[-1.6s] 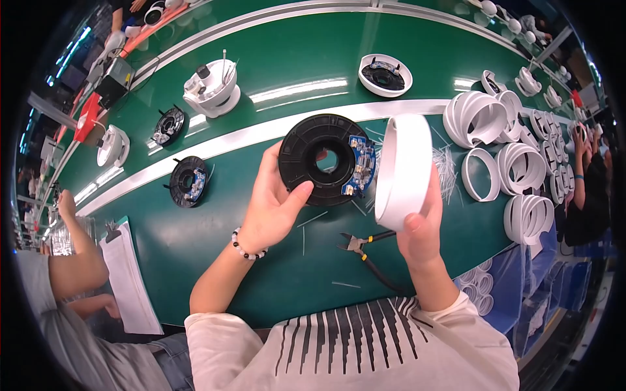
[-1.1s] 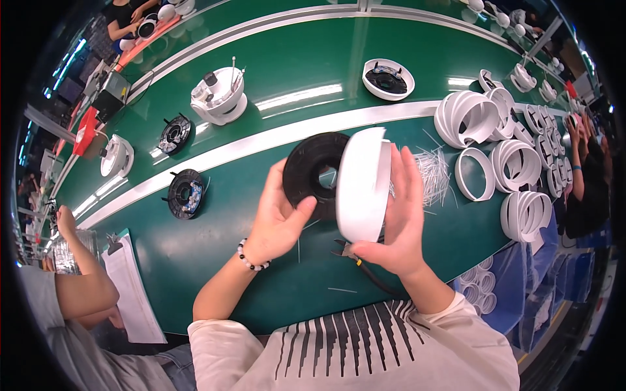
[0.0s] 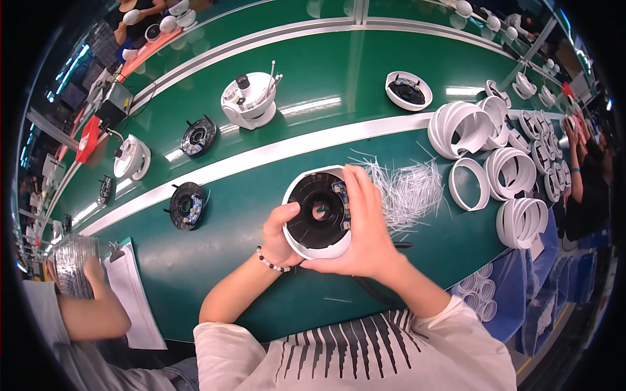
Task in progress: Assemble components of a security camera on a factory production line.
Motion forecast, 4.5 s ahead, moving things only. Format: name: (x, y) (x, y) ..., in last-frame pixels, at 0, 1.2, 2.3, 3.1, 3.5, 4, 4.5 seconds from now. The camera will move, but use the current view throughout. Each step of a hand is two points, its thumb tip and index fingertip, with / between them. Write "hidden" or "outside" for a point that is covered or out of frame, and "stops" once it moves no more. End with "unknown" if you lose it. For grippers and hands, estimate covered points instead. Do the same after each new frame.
black disc with circuit board: (320, 210) (466, 83) stops
white plastic ring: (320, 213) (468, 82) stops
black and yellow cutting pliers: (372, 288) (418, 218) (355, 69) (423, 0) (282, 33) (193, 80) (204, 84)
black disc with circuit board: (198, 138) (198, 138) (198, 138) (269, 109) (252, 194) (255, 213) (255, 213)
left hand: (295, 204)/(330, 174) (320, 77)/(327, 69) (335, 63)/(326, 61) (283, 129)/(272, 93) (268, 217)/(262, 159) (166, 119)/(162, 108) (183, 100)/(184, 99)
right hand: (311, 262)/(347, 168) (448, 224)/(443, 200) (376, 82)/(376, 65) (434, 23)/(437, 2) (319, 45)/(306, 15) (217, 69)/(201, 59) (222, 77)/(208, 68)

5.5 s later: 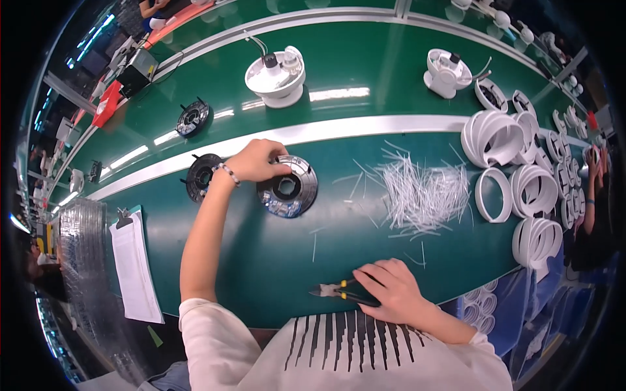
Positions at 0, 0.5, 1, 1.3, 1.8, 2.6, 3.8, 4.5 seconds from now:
black and yellow cutting pliers: (344, 290) (355, 257) (346, 261) stops
black disc with circuit board: (287, 186) (332, 152) (352, 139) (345, 141) (322, 133) (307, 131) (307, 135) (327, 168)
white plastic ring: (493, 195) (493, 195) (493, 195) (495, 196) (398, 211) (339, 230) (374, 168) (332, 166)
left hand: (287, 168)/(282, 155) (310, 133)/(312, 128) (329, 150)/(328, 118) (311, 156)/(318, 132) (286, 134)/(299, 122) (309, 147)/(304, 125) (315, 155)/(304, 129) (302, 140)/(339, 140)
right hand: (367, 301)/(362, 273) (370, 274)/(373, 245) (455, 225)/(471, 209) (477, 212)/(483, 209) (420, 261)/(421, 256) (325, 275)/(345, 201) (358, 198)/(405, 140) (319, 213)/(367, 124)

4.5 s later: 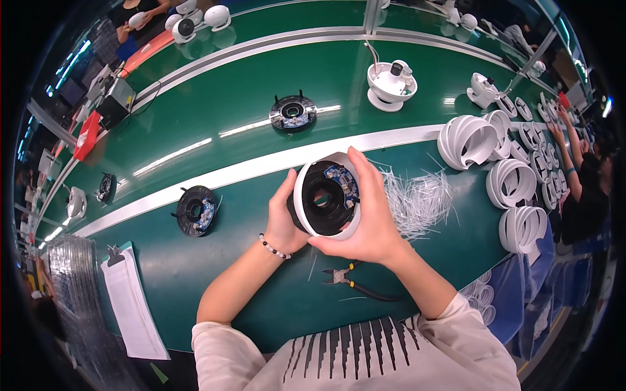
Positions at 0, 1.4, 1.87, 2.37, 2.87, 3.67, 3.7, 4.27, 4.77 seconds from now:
black disc with circuit board: (324, 197) (246, 127) (272, 109) stops
white plastic ring: (330, 196) (245, 129) (341, 103) stops
black disc with circuit board: (292, 113) (292, 113) (292, 113) (356, 87) (291, 120) (301, 185) (299, 186) (309, 181) (305, 186)
white plastic ring: (473, 142) (475, 142) (474, 141) (380, 229) (341, 261) (314, 182) (312, 183) (310, 184) (304, 187)
left hand: (293, 169)/(329, 165) (211, 122)/(217, 121) (316, 81)/(312, 71) (322, 97)/(322, 91) (278, 144)/(270, 123) (273, 157)/(326, 156) (277, 158)/(322, 155) (267, 158)/(325, 152) (291, 178)/(329, 162)
right hand: (318, 237)/(356, 150) (494, 123)/(497, 121) (482, 114)/(481, 120) (402, 270)/(397, 261) (361, 294)/(328, 244) (315, 228)/(359, 133) (313, 231)/(355, 135) (308, 236)/(341, 140) (315, 239)/(335, 148)

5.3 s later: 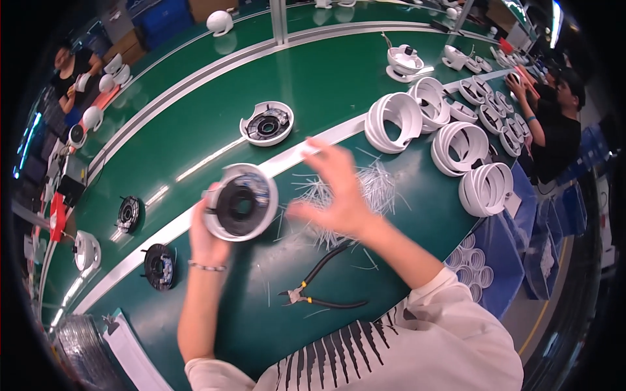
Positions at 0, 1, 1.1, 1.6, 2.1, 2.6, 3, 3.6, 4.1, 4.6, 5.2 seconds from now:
black disc with circuit board: (242, 203) (78, 266) stops
white plastic ring: (241, 202) (80, 266) stops
black disc with circuit board: (128, 214) (153, 191) (160, 185) (155, 182) (160, 194) (161, 194) (163, 198) (159, 203) (152, 210) (147, 213) (188, 241)
white plastic ring: (397, 120) (293, 203) (279, 215) (257, 258) (252, 258) (246, 263) (244, 262) (239, 263) (235, 268) (214, 255) (194, 234)
left hand: (205, 195)/(220, 182) (148, 189)/(137, 183) (152, 182)/(143, 178) (145, 177)/(140, 173) (150, 193)/(144, 190) (153, 194)/(148, 191) (154, 197)/(149, 193) (152, 200)/(147, 197) (147, 207)/(142, 202) (137, 234)/(126, 220) (142, 240)/(181, 213)

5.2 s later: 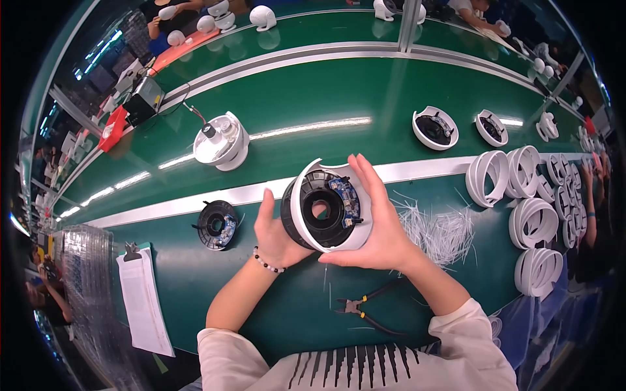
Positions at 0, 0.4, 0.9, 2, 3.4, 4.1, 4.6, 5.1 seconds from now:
black and yellow cutting pliers: (364, 307) (364, 307) (364, 307) (364, 307) (328, 317) (422, 275) (403, 263) (393, 279)
black disc with circuit board: (321, 209) (318, 213) (313, 209) (300, 223) (183, 158) (203, 166) stops
white plastic ring: (331, 205) (327, 209) (316, 214) (300, 228) (181, 158) (204, 169) stops
white camera base with wires: (221, 142) (221, 142) (221, 142) (221, 142) (221, 142) (332, 119) (334, 147) (325, 187)
left hand: (267, 189)/(323, 179) (288, 188)/(321, 172) (271, 187)/(319, 174) (292, 207)/(329, 185) (162, 155)/(170, 153) (335, 126)/(340, 126) (332, 172)/(321, 146) (316, 226)/(298, 180)
right hand: (327, 259)/(363, 158) (328, 263)/(368, 156) (320, 260)/(355, 160) (320, 267)/(336, 181) (354, 339)/(345, 298) (402, 308)/(397, 281) (409, 300)/(378, 271) (415, 296)/(369, 283)

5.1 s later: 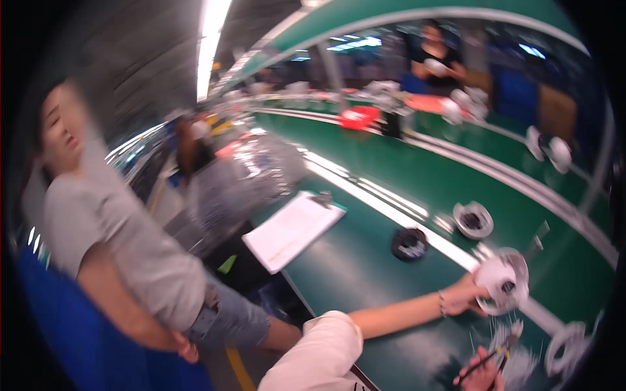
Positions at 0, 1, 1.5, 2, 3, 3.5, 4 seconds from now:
black and yellow cutting pliers: (501, 353) (509, 312) (509, 314) (507, 351) (423, 376) (424, 362) (425, 359)
white camera base with wires: (501, 282) (492, 283) (488, 275) (510, 269) (566, 268) stops
black disc with circuit board: (409, 244) (409, 244) (409, 244) (409, 244) (409, 244) (412, 239) (455, 251)
left hand: (491, 294)/(496, 264) (472, 295)/(491, 256) (471, 285)/(483, 260) (495, 287)/(509, 246) (459, 221)/(463, 211) (407, 236)/(398, 222) (444, 225)/(450, 217)
right hand: (499, 374)/(482, 352) (517, 317)/(486, 320) (517, 314)/(489, 329) (505, 365)/(489, 355) outside/(440, 370) (417, 382)/(440, 359) (522, 384)/(527, 382)

